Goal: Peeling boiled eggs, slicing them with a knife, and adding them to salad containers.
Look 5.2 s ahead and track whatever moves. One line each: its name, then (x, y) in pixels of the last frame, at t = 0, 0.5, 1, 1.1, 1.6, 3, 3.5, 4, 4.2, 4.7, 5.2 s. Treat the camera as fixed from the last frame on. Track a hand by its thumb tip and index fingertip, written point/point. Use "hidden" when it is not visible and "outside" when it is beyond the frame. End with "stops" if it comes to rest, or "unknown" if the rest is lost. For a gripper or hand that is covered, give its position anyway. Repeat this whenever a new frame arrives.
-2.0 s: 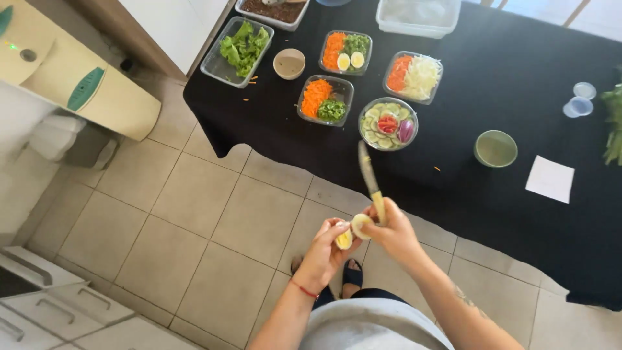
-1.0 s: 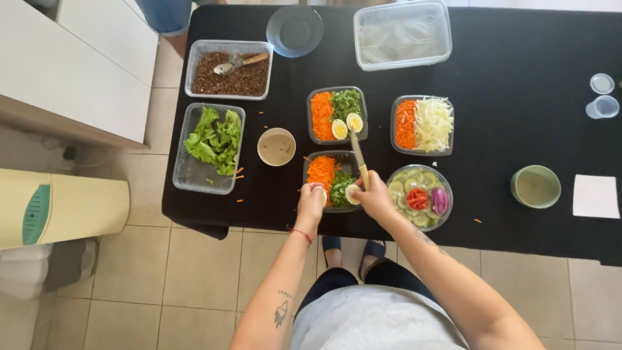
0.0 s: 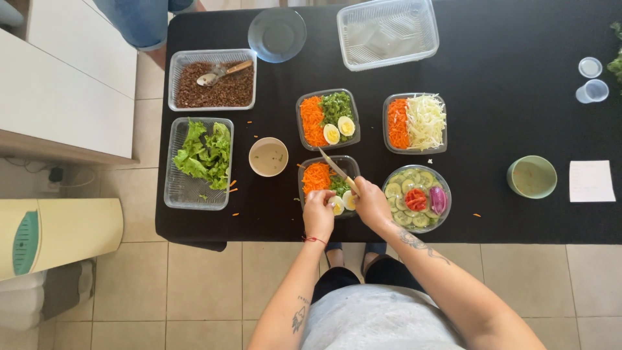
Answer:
small knife with cream handle: (339, 171) (335, 173) (344, 172) (350, 174) (371, 233) outside outside outside outside outside outside
boiled egg half: (335, 205) (335, 203) (334, 205) (334, 208) (343, 245) hidden hidden hidden hidden hidden hidden
left hand: (333, 204)/(333, 195) (340, 205)/(334, 195) (338, 207)/(330, 192) (336, 211)/(328, 194) outside/(316, 349) outside outside outside outside outside outside
right hand: (356, 200)/(356, 193) (353, 205)/(355, 195) (355, 205)/(362, 198) (360, 209)/(369, 203) (392, 264)/(402, 260) outside outside outside outside outside outside

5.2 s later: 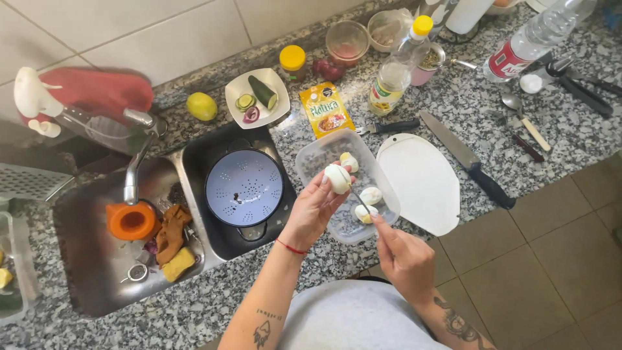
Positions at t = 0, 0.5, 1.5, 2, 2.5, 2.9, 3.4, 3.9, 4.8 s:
small knife with cream handle: (364, 205) (353, 204) (345, 221) (342, 218) (341, 214) (338, 210) (348, 213) (513, 333) outside
peeled boiled egg: (337, 179) (336, 182) (326, 195) (324, 194) (324, 193) (324, 192) (325, 195) (427, 288) outside
boiled egg half: hidden hidden hidden hidden hidden hidden (331, 189) (437, 291) outside
left hand: (329, 179)/(340, 163) (325, 182)/(338, 166) (316, 195)/(328, 178) (315, 195)/(325, 174) (314, 193)/(325, 175) (310, 192)/(323, 177) (314, 187)/(331, 178) (443, 291)/(456, 293) outside
right hand: (380, 235)/(374, 217) (372, 235)/(364, 219) (358, 247)/(351, 229) (358, 245)/(349, 226) (357, 238)/(345, 219) (354, 233)/(341, 213) (367, 241)/(357, 218) outside/(483, 341) outside

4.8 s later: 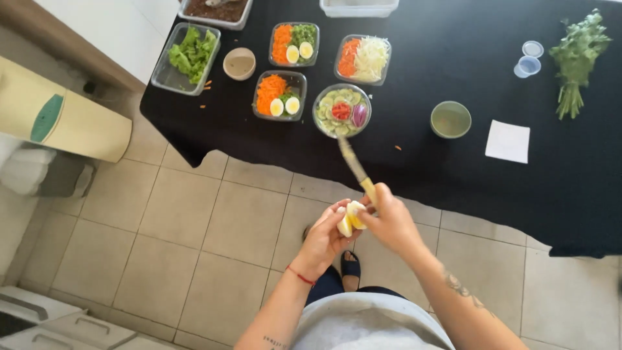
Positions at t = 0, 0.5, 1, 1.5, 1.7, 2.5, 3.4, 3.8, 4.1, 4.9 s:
small knife with cream handle: (357, 169) (368, 83) (326, 84) (315, 93) (342, 65) (387, 62) (401, 64) (335, 170) (299, 345) outside
peeled boiled egg: (345, 223) (329, 125) (299, 116) (310, 115) (316, 111) (323, 113) (320, 113) (320, 113) (320, 113) hidden
boiled egg half: (357, 215) (348, 120) (336, 117) (337, 121) (338, 122) (338, 122) (338, 122) (338, 122) (338, 122) hidden
left hand: (342, 209)/(347, 200) (329, 110)/(335, 117) (292, 104)/(302, 108) (304, 107)/(308, 110) (311, 103)/(312, 107) (318, 113)/(315, 107) (315, 115)/(305, 108) (275, 230)/(274, 230) outside outside
right hand: (356, 214)/(367, 202) (349, 114)/(362, 109) (336, 114)/(341, 102) (340, 117)/(339, 101) (353, 94)/(359, 83) (385, 91)/(395, 85) (395, 93)/(405, 88) (358, 180)/(368, 167) (314, 321)/(324, 309) outside

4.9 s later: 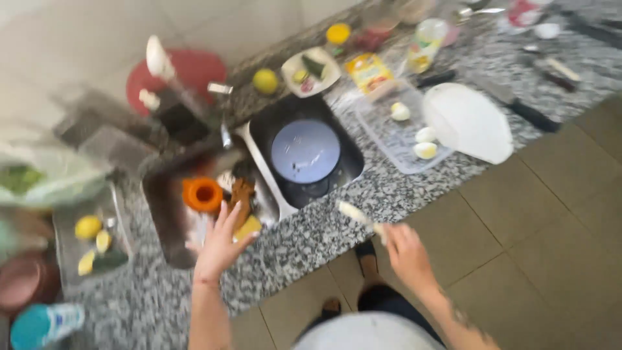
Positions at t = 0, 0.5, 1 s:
small knife with cream handle: (363, 220) (365, 188) hidden
left hand: (250, 231)/(235, 205) (178, 296)/(140, 264) (268, 242)/(249, 222)
right hand: (386, 244)/(381, 231) (408, 178)/(392, 165) (271, 199)/(260, 208)

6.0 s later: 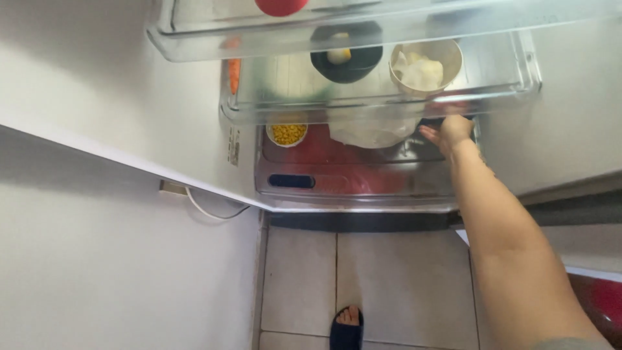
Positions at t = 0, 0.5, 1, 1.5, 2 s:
dark tub of cherry tomatoes: (445, 117) (492, 257) hidden hidden hidden
right hand: (445, 110)/(454, 112) (520, 279)/(524, 265) unknown

